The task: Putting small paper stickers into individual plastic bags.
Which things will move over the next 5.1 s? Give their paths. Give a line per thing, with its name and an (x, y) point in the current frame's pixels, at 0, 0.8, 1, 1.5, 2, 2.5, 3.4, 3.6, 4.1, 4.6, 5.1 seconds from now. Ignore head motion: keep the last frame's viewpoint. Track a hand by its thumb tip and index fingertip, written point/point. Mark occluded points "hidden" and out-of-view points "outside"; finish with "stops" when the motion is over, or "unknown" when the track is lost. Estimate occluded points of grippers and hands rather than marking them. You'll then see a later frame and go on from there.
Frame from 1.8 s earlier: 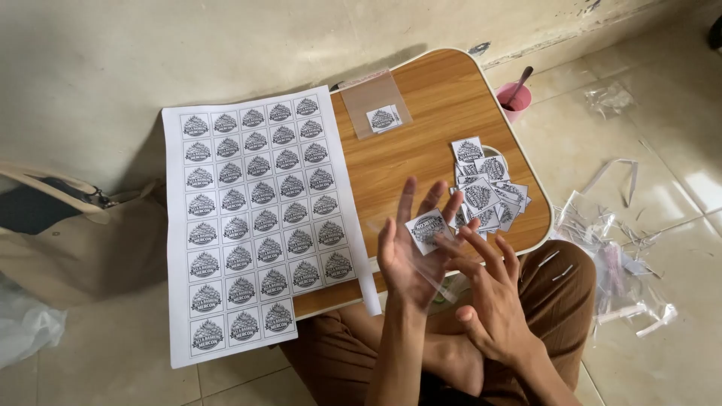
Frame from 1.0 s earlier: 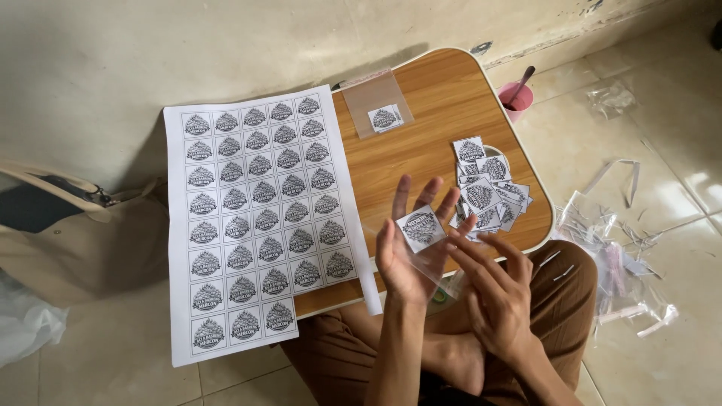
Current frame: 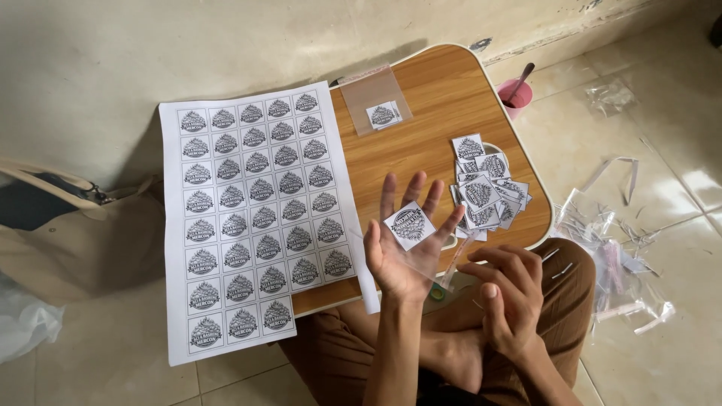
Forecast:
clear plastic bag with a sticker inside: (406, 242) (425, 243) (428, 244) (436, 241) (446, 237) (464, 207) (439, 184) (441, 192) (441, 190) (460, 187) (438, 182)
left hand: (375, 221)/(391, 176) (406, 234)/(414, 180) (409, 237)/(419, 182) (420, 239)/(427, 182) (431, 245)/(447, 189) (409, 229)/(407, 194) (425, 222)/(427, 215) (430, 224)/(431, 217) (430, 229)/(436, 226) (424, 228)/(420, 223) (426, 228)/(423, 231)
right hand: (483, 283)/(461, 268) (484, 280)/(457, 244) (494, 277)/(455, 250) (504, 269)/(457, 244) (519, 258)/(457, 241) (497, 243)/(483, 226) (484, 210)/(471, 198) (478, 215)/(466, 215) (473, 212)/(469, 213) (475, 220)/(472, 208) (452, 234)/(449, 234)

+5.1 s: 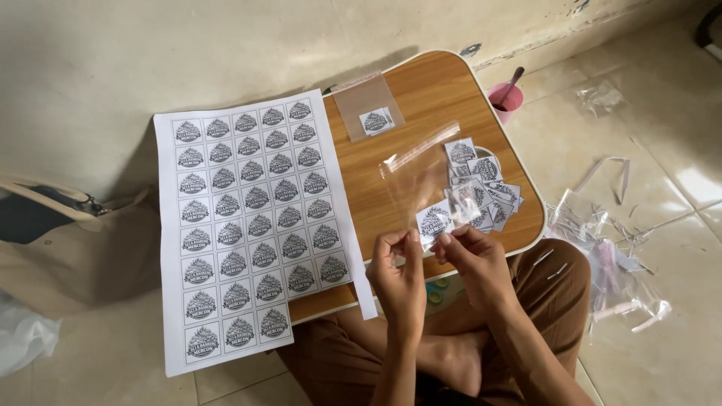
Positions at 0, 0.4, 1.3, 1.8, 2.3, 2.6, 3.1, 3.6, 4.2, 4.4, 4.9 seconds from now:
clear plastic bag with a sticker inside: (430, 189) (411, 205) (401, 134) (353, 111) (359, 108) (360, 109) (366, 110) stops
left hand: (418, 236)/(416, 239) (413, 233)/(415, 225) (341, 240)/(333, 224) (339, 269)/(338, 254) (344, 271)/(343, 256) (343, 271)/(344, 256) (345, 270)/(345, 256) (347, 269)/(347, 254) (336, 123)/(334, 131) (343, 118)/(343, 126) (344, 123)/(343, 128)
right hand: (445, 241)/(443, 241) (440, 243)/(440, 240) (445, 145)/(445, 147) (392, 102)/(390, 105) (394, 106)/(393, 107) (397, 109)/(395, 109) (408, 110)/(409, 105) (397, 121)/(387, 119) (421, 108)/(416, 92) (416, 115)/(413, 100) (417, 110)/(415, 101)

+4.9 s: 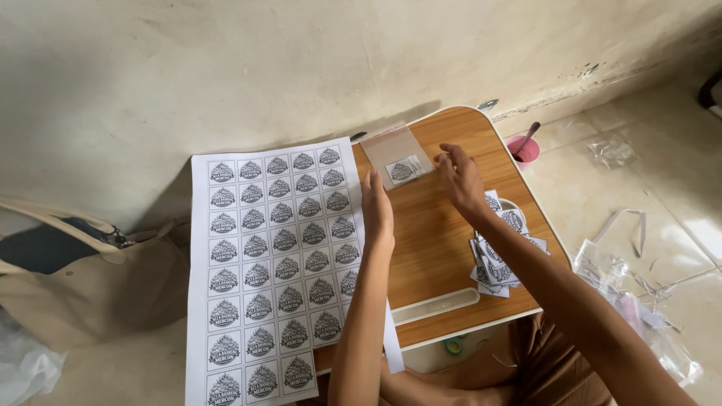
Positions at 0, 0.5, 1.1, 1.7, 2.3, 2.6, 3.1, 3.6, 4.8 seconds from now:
clear plastic bag: hidden hidden hidden hidden hidden (634, 333) (629, 325) (645, 287) (461, 270)
left hand: (374, 169)/(369, 173) (381, 171)/(372, 174) (372, 174)/(368, 175) (381, 249)/(376, 223) (370, 305)/(375, 275) (372, 312)/(386, 280) (387, 312)/(407, 285) (439, 302)/(446, 284) (450, 288)/(450, 277)
right hand: (441, 158)/(438, 148) (443, 159)/(439, 152) (443, 156)/(438, 152) (642, 240)/(651, 218) (583, 346)/(607, 328) (595, 349)/(599, 342) (642, 306)/(646, 309) (683, 264)/(680, 258) (485, 279)/(488, 253)

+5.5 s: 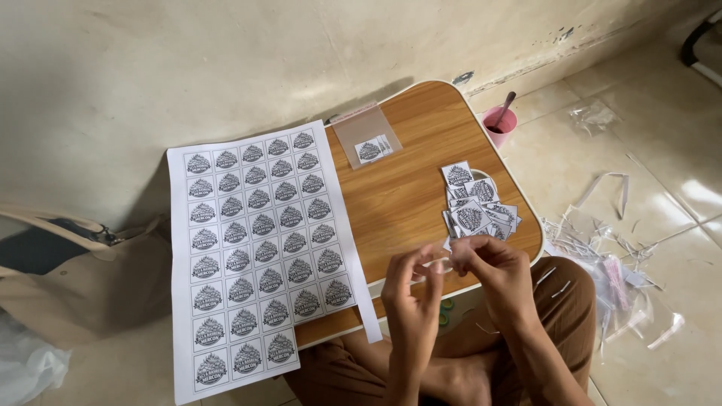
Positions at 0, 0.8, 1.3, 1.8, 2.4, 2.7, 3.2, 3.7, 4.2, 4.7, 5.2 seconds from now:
clear plastic bag: (434, 257) (429, 257) (431, 253) (438, 258) (419, 258) (426, 257) (406, 258) (389, 270) (395, 258) (389, 263) (387, 250)
left hand: (442, 265)/(433, 247) (429, 262)/(427, 254) (425, 260)/(422, 255) (450, 266)/(444, 265) (406, 264)/(406, 215) (436, 263)/(433, 225) (399, 268)/(398, 221) (367, 252)/(363, 216) (377, 241)/(370, 205) (371, 246)/(364, 212) (370, 244)/(357, 208)
right hand: (459, 252)/(453, 247) (458, 253)/(444, 255) (493, 267)/(484, 255) (454, 265)/(442, 254) (458, 257)/(429, 250) (463, 268)/(430, 234) (449, 268)/(416, 244) (493, 220)/(502, 210) (496, 214)/(504, 220) (484, 224)/(487, 208) (486, 230)/(495, 207)

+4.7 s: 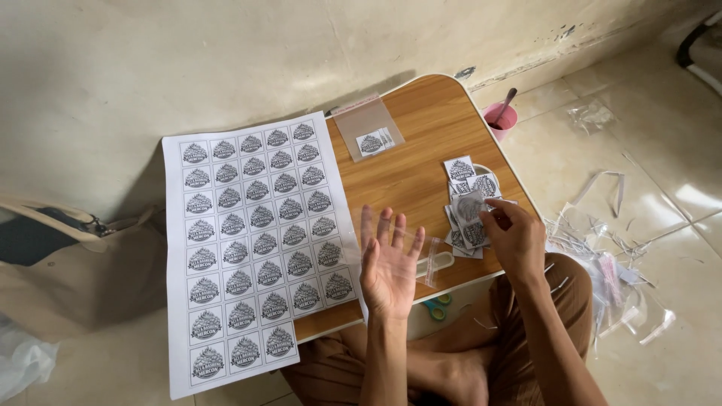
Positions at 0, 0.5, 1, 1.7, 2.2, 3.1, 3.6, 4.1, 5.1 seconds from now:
clear plastic bag: (390, 256) (389, 242) (395, 244) (399, 248) (397, 249) (396, 244) (396, 248) (401, 251) (410, 245)
square paper logo sticker: (470, 208) (470, 215) (445, 240) (435, 242) (432, 241) (415, 249) (408, 247) (400, 246) (409, 236)
left hand: (373, 238)/(365, 204) (373, 235)/(359, 200) (381, 237)/(361, 196) (373, 245)/(360, 205) (381, 248)/(359, 205) (354, 246)/(363, 210) (364, 246)/(373, 207) (371, 245)/(381, 206) (385, 244)/(394, 204)
right hand: (484, 219)/(488, 202) (488, 224)/(497, 201) (466, 250)/(476, 224) (460, 261)/(461, 244) (460, 259)/(458, 240) (463, 268)/(445, 253) (460, 283)/(438, 250) (457, 295)/(434, 252) (443, 278)/(441, 246)

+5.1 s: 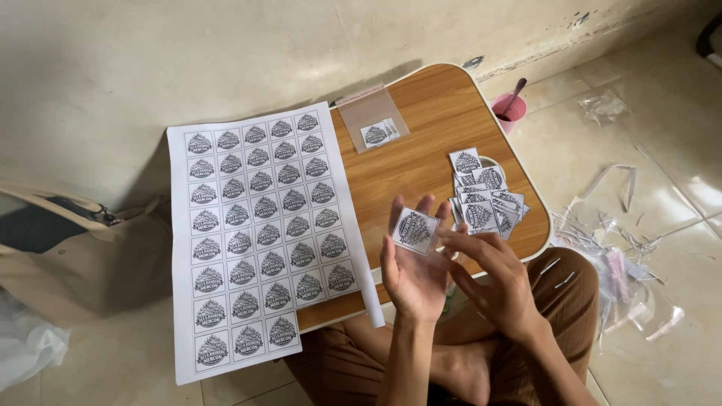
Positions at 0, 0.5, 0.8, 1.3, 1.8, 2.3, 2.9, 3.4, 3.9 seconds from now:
clear plastic bag: (415, 240) (420, 238) (420, 238) (420, 240) (422, 244) (424, 245) (419, 240) (416, 238) (457, 218)
square paper logo sticker: (414, 231) (408, 230) (410, 232) (418, 226) (409, 229) (405, 224) (394, 222) (390, 221) (428, 218)
left hand: (390, 239)/(400, 198) (405, 236)/(411, 197) (406, 236)/(389, 199) (405, 243)/(426, 205) (402, 243)/(428, 207) (417, 245)/(434, 207) (405, 243)/(420, 203) (397, 244)/(414, 200) (400, 248)/(348, 219)
right hand: (448, 273)/(446, 242) (443, 280)/(426, 247) (438, 278)/(425, 246) (441, 277)/(428, 239) (446, 277)/(432, 246) (439, 278)/(430, 241) (452, 269)/(439, 246) (472, 259)/(468, 233) (486, 243)/(486, 205)

